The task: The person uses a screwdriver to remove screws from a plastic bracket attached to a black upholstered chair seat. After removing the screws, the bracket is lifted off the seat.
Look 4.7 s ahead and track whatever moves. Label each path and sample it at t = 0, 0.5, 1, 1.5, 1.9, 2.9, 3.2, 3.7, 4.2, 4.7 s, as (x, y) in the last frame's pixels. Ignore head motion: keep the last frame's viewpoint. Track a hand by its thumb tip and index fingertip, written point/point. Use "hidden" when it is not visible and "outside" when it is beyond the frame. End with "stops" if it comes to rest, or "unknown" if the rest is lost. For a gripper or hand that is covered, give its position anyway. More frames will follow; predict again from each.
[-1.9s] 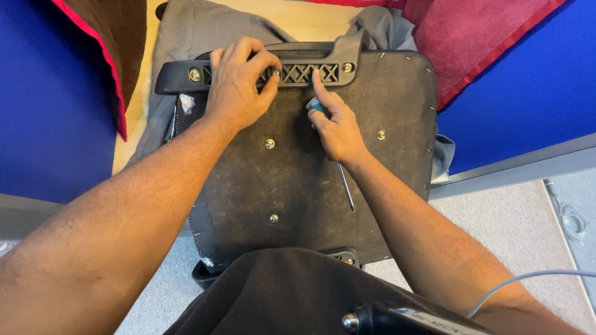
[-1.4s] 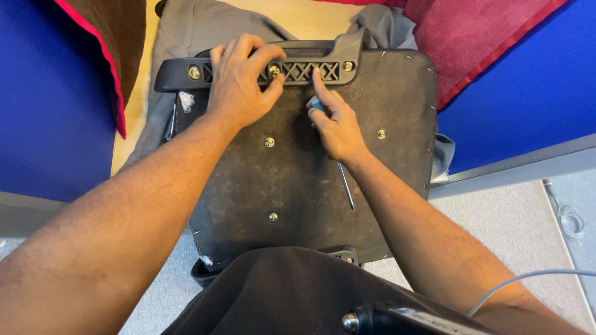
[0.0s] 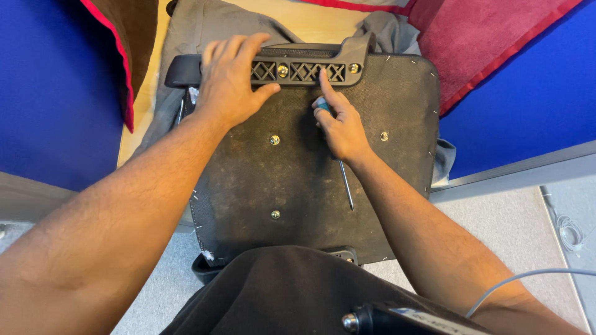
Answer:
teal and gray screwdriver: (335, 141) (291, 114) (223, 26) (219, 26) (203, 21) (198, 44) (202, 46) (206, 62) (216, 76) (211, 97)
left hand: (277, 90)/(265, 37) (224, 87)/(195, 42) (230, 87)/(204, 46) (234, 87)/(202, 43) (235, 88)/(202, 44) (238, 88)/(205, 47) (238, 95)/(205, 42) (229, 78)/(218, 52) (228, 84)/(219, 73) (230, 96)/(222, 71)
right hand: (318, 114)/(323, 72) (284, 82)/(303, 35) (225, 13)/outside (218, 10)/outside (203, 19)/outside outside/(206, 26) outside/(214, 26) (170, 24)/(185, 55) (145, 53)/(186, 80) (115, 100)/(157, 80)

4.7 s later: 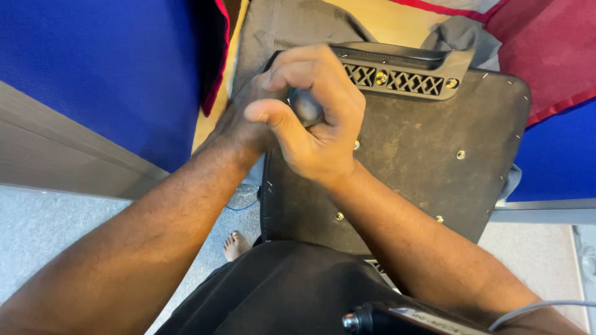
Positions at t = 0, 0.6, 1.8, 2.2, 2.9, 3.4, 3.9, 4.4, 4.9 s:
teal and gray screwdriver: (304, 105) (316, 61) (306, 121) (308, 115) (323, 98) (326, 89) (308, 80) (330, 85) (333, 64)
left hand: (311, 102)/(306, 75) (312, 91)/(312, 76) (320, 104)/(320, 86) (321, 111)/(311, 91) (329, 92)/(320, 73) (322, 87)/(315, 70) (331, 84)/(303, 61) (327, 90)/(316, 53) (317, 89)/(317, 45)
right hand: (241, 107)/(276, 90) (272, 24)/(285, 54) (253, 116)/(275, 111) (273, 107)/(293, 112) (292, 84)/(303, 104) (291, 66)/(309, 69) (274, 98)/(309, 55) (304, 100)/(341, 61) (324, 84)/(360, 47)

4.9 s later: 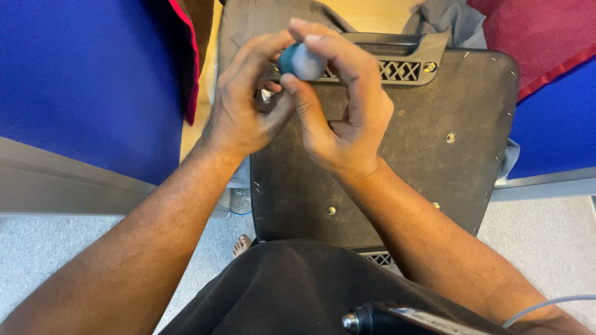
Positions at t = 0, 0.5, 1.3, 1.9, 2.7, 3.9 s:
teal and gray screwdriver: (301, 61) (303, 77) (288, 83) (292, 58) (290, 72) (300, 66)
left hand: (295, 89)/(284, 44) (299, 92)/(291, 54) (299, 79)/(275, 56) (296, 77)/(281, 43) (293, 80)/(283, 52) (313, 79)/(288, 50)
right hand: (290, 84)/(318, 40) (296, 95)/(302, 51) (263, 93)/(282, 49) (270, 81)/(288, 30) (268, 93)/(278, 51) (286, 73)/(305, 24)

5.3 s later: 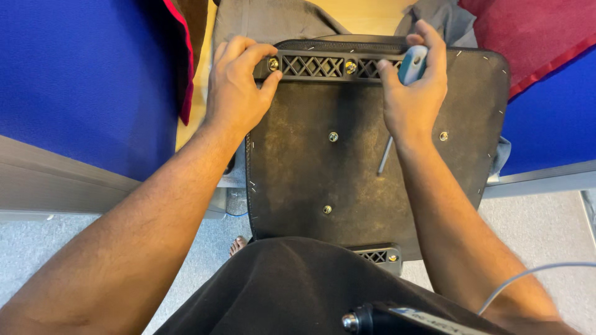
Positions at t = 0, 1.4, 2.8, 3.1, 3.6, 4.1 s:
teal and gray screwdriver: (402, 98) (382, 83) stops
left hand: (276, 74)/(270, 55) (271, 74)/(269, 64) (277, 65)/(258, 62) (274, 70)/(266, 67) (275, 68)/(260, 66) (276, 66)/(261, 62)
right hand: (379, 59)/(417, 20) (361, 93)/(375, 58) (358, 96)/(376, 61) stops

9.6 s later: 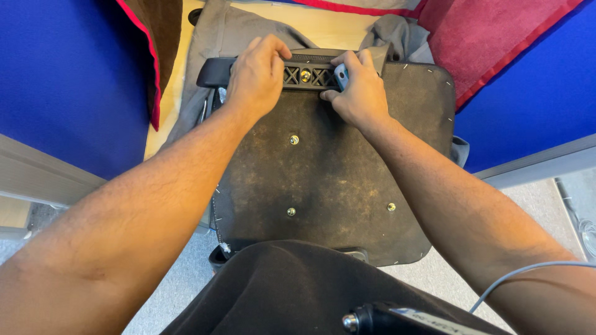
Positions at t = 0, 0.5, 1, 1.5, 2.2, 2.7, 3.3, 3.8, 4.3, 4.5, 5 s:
teal and gray screwdriver: (343, 78) (342, 80) (341, 79) (341, 78) (342, 81) (386, 110) (383, 79) (381, 76) (376, 73) (375, 73) (384, 75)
metal screw: (305, 75) (306, 77) (307, 78) (306, 77) (296, 64) hidden hidden hidden hidden hidden hidden
left hand: (277, 54)/(283, 52) (302, 79)/(300, 68) (311, 79)/(304, 72) (310, 81)/(304, 71) (305, 62)/(293, 59) (292, 61)/(293, 59) (291, 60)/(293, 61) (289, 60)/(291, 61) (289, 57)/(291, 58) (286, 56)/(288, 56) (283, 53)/(284, 53)
right hand: (322, 97)/(336, 64) (322, 98)/(336, 65) (322, 98)/(336, 64) (323, 96)/(336, 64) (322, 97)/(336, 64) (373, 75)/(380, 67) (365, 68)/(377, 74) (363, 69)/(375, 72) (361, 68)/(374, 67) (361, 71)/(374, 70) (364, 69)/(379, 71)

